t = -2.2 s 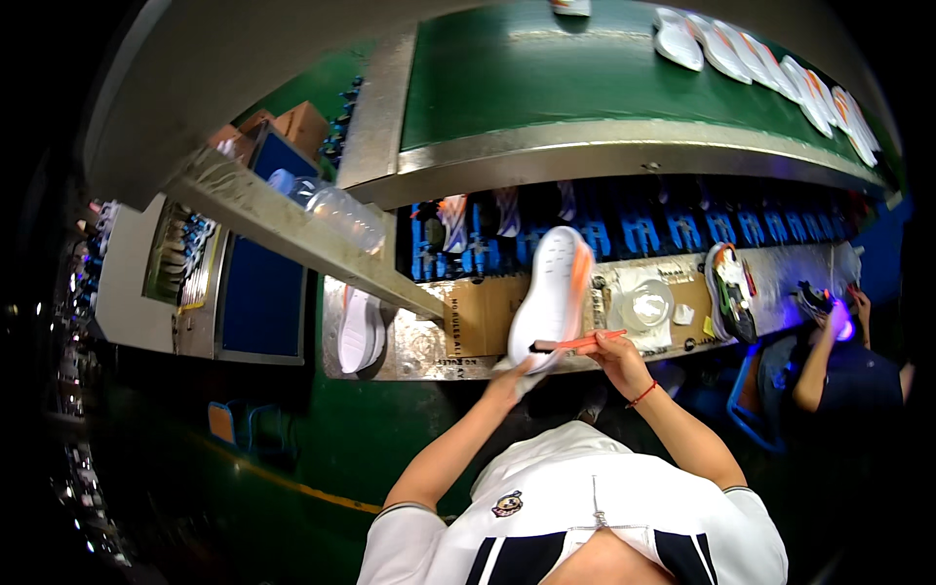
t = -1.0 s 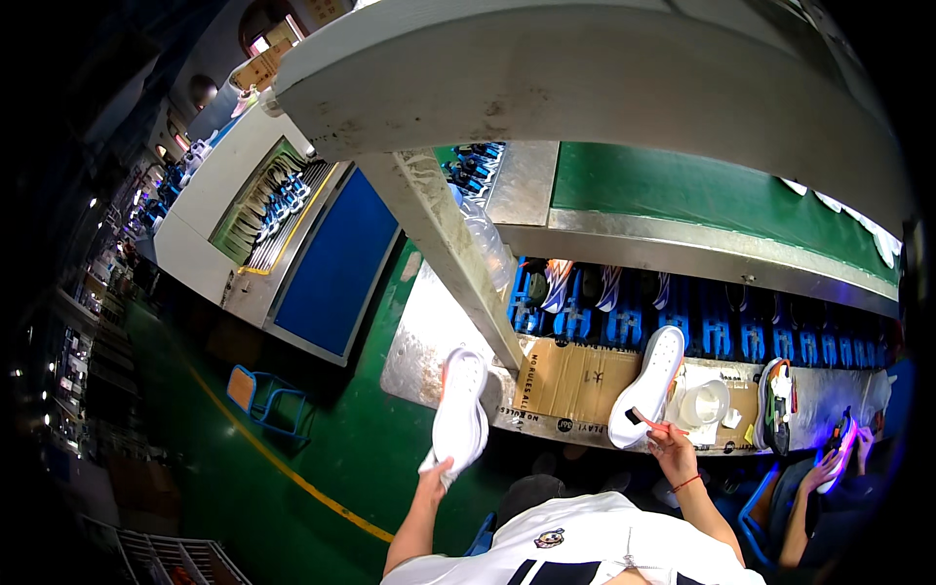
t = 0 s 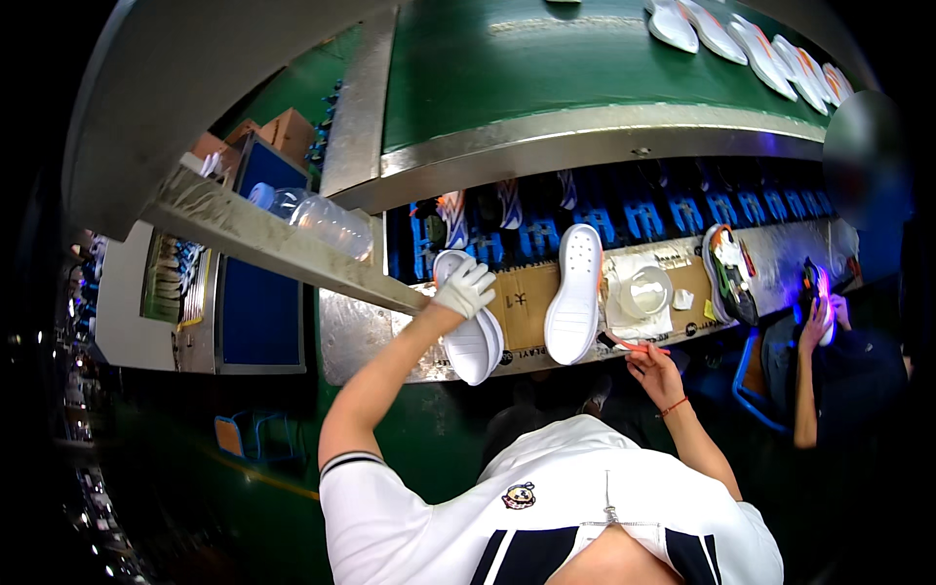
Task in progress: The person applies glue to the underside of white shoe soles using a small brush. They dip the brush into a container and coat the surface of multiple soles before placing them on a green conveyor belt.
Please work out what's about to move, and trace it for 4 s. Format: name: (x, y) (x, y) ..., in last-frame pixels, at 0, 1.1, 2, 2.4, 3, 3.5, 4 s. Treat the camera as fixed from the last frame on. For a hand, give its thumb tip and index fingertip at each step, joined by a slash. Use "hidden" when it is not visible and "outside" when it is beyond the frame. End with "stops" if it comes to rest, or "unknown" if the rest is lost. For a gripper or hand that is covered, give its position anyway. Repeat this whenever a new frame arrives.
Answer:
orange glue brush: (633, 347) (675, 294) (670, 245) (602, 291) (691, 230) (633, 252) (649, 261)
white sole with orange trim: (467, 320) (539, 290) (600, 311) (591, 330) (603, 323) (603, 331) (548, 306)
white sole with orange trim: (487, 331) (528, 296) stops
left hand: (476, 303)/(484, 293) (500, 305)/(534, 298) (565, 310)/(588, 318) (555, 308)/(594, 334) (559, 310)/(608, 337) (567, 310)/(608, 344) (549, 331)/(557, 301)
right hand: (655, 345)/(641, 345) (688, 285)/(678, 291) (687, 240)/(677, 242) (612, 290)/(604, 289) (700, 227)/(688, 229) (635, 250)/(631, 251) (664, 252)/(647, 256)

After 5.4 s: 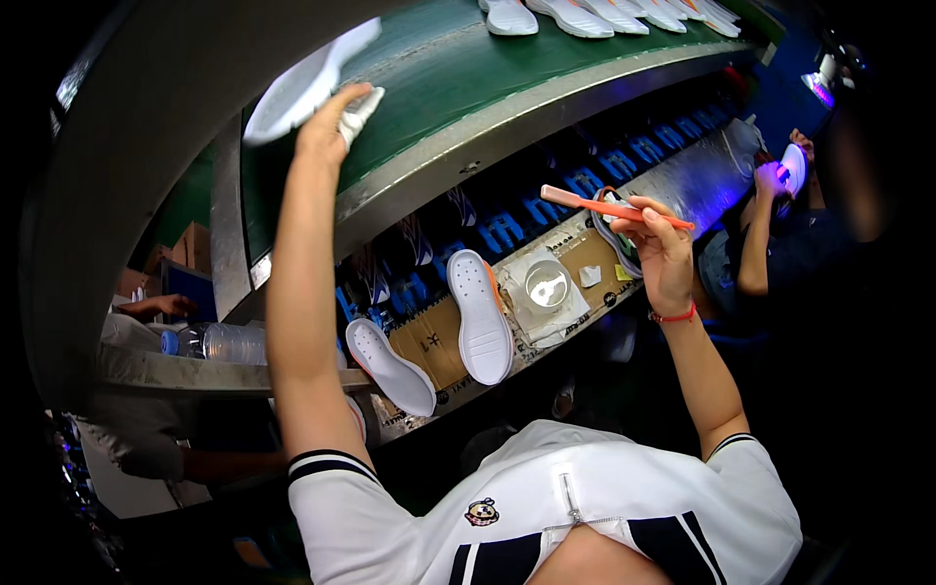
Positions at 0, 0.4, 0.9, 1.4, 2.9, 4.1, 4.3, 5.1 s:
orange glue brush: (617, 209) (645, 256) (620, 258) (532, 326) (492, 343) (523, 320) (508, 306) (516, 314)
white sole with orange trim: (310, 82) (368, 54) (368, 54) (368, 54) hidden hidden hidden hidden
small crumpled white tissue: (591, 275) (591, 275) (605, 251) (501, 313) (452, 325) (484, 316) (467, 320) (471, 306)
left hand: (374, 93)/(364, 86) (518, 337)/(529, 326) (535, 328)/(532, 328) (524, 306)/(525, 302) (505, 276)/(501, 264) (517, 265)/(516, 253) (522, 295)/(522, 283) (440, 222)/(443, 211)
right hand: (653, 214)/(632, 203) (638, 257)/(635, 267) (606, 260)/(611, 258) (508, 326)/(509, 323) (462, 341)/(465, 333) (490, 319)/(495, 317) (476, 317)/(475, 309) (475, 308)/(483, 306)

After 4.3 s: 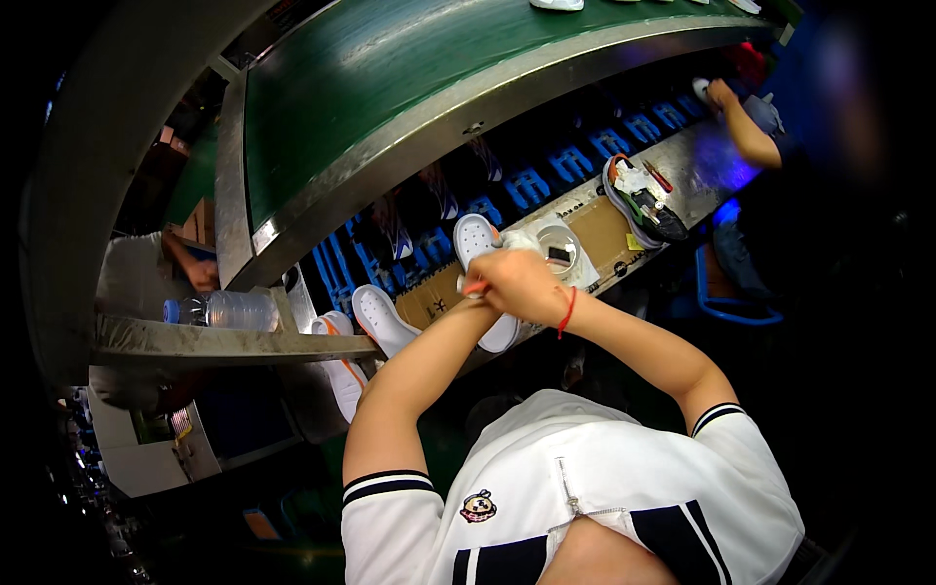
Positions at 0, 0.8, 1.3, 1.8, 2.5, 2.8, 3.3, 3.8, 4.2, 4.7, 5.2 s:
orange glue brush: (512, 272) (520, 280) (621, 244) (659, 220) (584, 237) (580, 241) (590, 239) (564, 251) (563, 234) (490, 278) (554, 223)
white sole with orange trim: (385, 322) (385, 322) (385, 322) (398, 333) (430, 311) (454, 328) (477, 300) (495, 286) (497, 290) (490, 318) (492, 306)
small crumpled white tissue: (468, 287) (472, 271) (597, 233) (607, 222) stops
left hand: (527, 260)/(527, 248) (439, 185)/(442, 173) (460, 275)/(463, 263) (413, 341)/(421, 326) (416, 311)/(408, 306) (438, 352)/(447, 321) (455, 308)/(488, 301) (476, 292)/(509, 290) (478, 297)/(508, 294) (471, 300)/(518, 310) (465, 303)/(524, 312)
right hand: (478, 284)/(477, 275) (477, 274)/(485, 272) (594, 235)/(600, 229) (652, 196)/(644, 230) (582, 236)/(585, 234) (578, 238)/(579, 237) (594, 236)/(592, 239) (562, 254)/(558, 252) (564, 229)/(561, 232) (492, 283)/(486, 283) (562, 204)/(554, 213)

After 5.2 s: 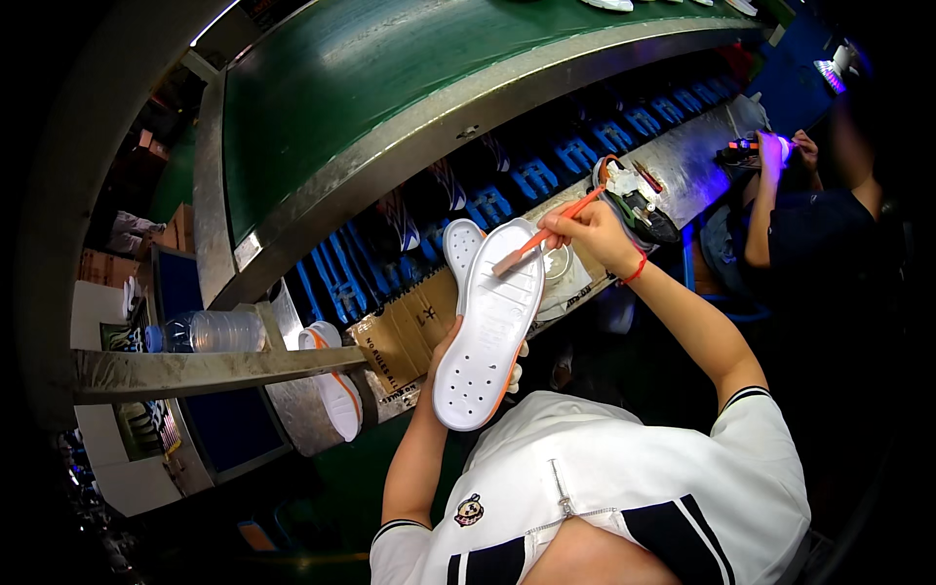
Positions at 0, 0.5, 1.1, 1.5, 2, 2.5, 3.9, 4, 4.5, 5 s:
orange glue brush: (548, 230) (542, 200) (581, 220) (577, 237) (519, 276) (558, 243) (606, 268) (603, 280) (597, 290) (568, 242)
white sole with orange trim: (464, 256) (464, 256) (464, 256) (464, 256) (464, 256) (464, 256) (464, 256) (464, 256) (478, 291) (429, 296)
white sole with orange trim: (490, 325) (497, 329) (422, 331) (439, 335) (448, 325) (432, 327) outside outside outside hidden
left hand: (457, 315)/(519, 323) (468, 317)/(527, 333) (439, 355)/(434, 319) (468, 354)/(455, 325) (492, 336)/(465, 299) (480, 337)/(449, 298) (463, 127)/(462, 101) (493, 195)/(504, 181) (481, 257)/(481, 255) (408, 357)/(415, 315)
right hand: (557, 210)/(549, 218) (535, 206)/(532, 205) (576, 218)/(574, 223) (578, 234)/(577, 235) (526, 268)/(517, 266) (558, 245)/(552, 240) (615, 260)/(601, 260) (613, 275)/(600, 276) (606, 285)/(595, 287) (572, 237)/(568, 239)

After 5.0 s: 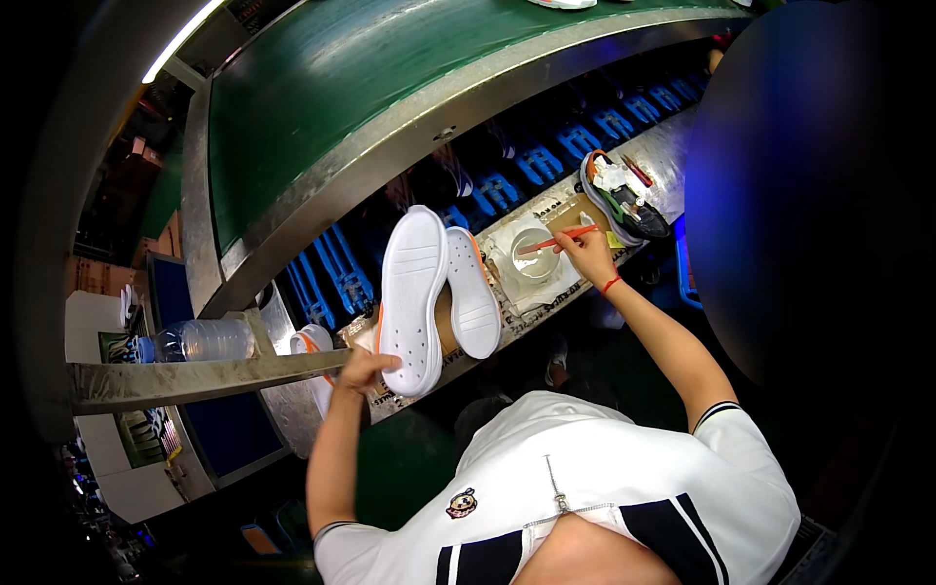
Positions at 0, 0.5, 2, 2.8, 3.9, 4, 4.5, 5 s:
orange glue brush: (557, 240) (562, 244) (550, 222) (540, 201) (515, 340) (512, 345) (499, 297) (541, 133)
white sole with orange trim: (412, 300) (381, 303) (456, 308) (461, 318) (401, 300) (397, 300) (410, 312) (380, 260)
left hand: (396, 361)/(403, 318) (372, 364)/(391, 318) (429, 317)/(475, 301) (432, 320)/(489, 308) (398, 304)/(426, 278) (396, 306)/(422, 281) (406, 318)/(435, 292) (363, 248)/(409, 213)
right hand: (560, 235)/(557, 236) (564, 238)/(561, 242) (550, 223)/(545, 220) (543, 192)/(532, 192) (518, 340)/(512, 338) (514, 347)/(509, 345) (500, 284)/(493, 294) (545, 135)/(527, 130)

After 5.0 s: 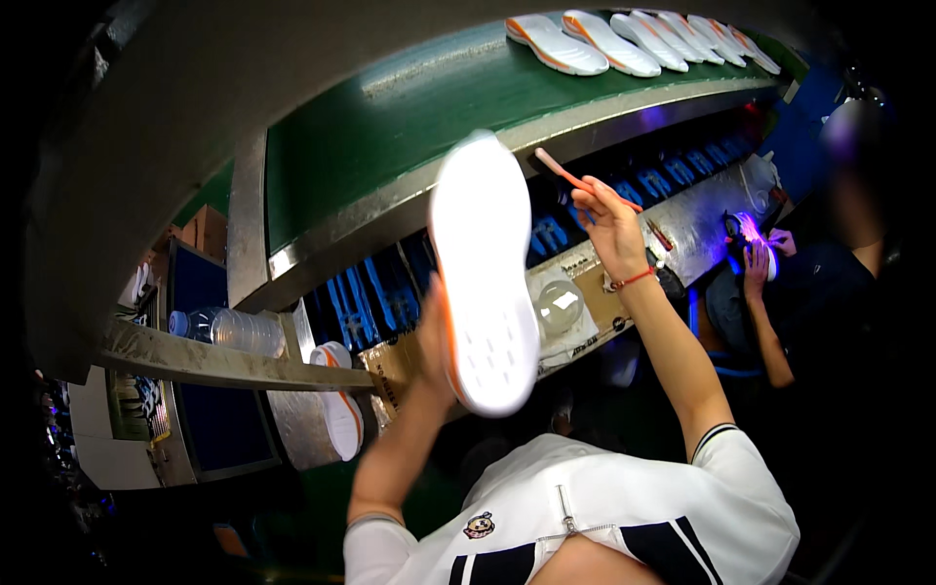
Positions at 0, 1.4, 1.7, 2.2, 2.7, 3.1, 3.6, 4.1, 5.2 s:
orange glue brush: (588, 186) (574, 297) (579, 301) (563, 281) (498, 318) (553, 244) (539, 346) (548, 256) (541, 360)
white sole with orange trim: hidden (442, 352) (437, 356) (464, 347) (491, 373) (487, 362) (474, 332) (494, 354) (448, 314)
left hand: (420, 272)/(463, 246) (442, 397)/(425, 356) (402, 393)/(429, 366) (429, 366)/(466, 348) (444, 356)/(498, 363) (443, 366)/(503, 361) (445, 349)/(482, 338) (454, 363)/(506, 355) (441, 333)/(455, 319)
right hand: (592, 187)/(575, 182) (574, 294)/(570, 294) (583, 294)/(577, 298) (573, 269)/(560, 276) (502, 325)/(494, 320) (554, 249)/(547, 243) (541, 342)/(534, 340) (556, 245)/(547, 246) (538, 358)/(526, 364)

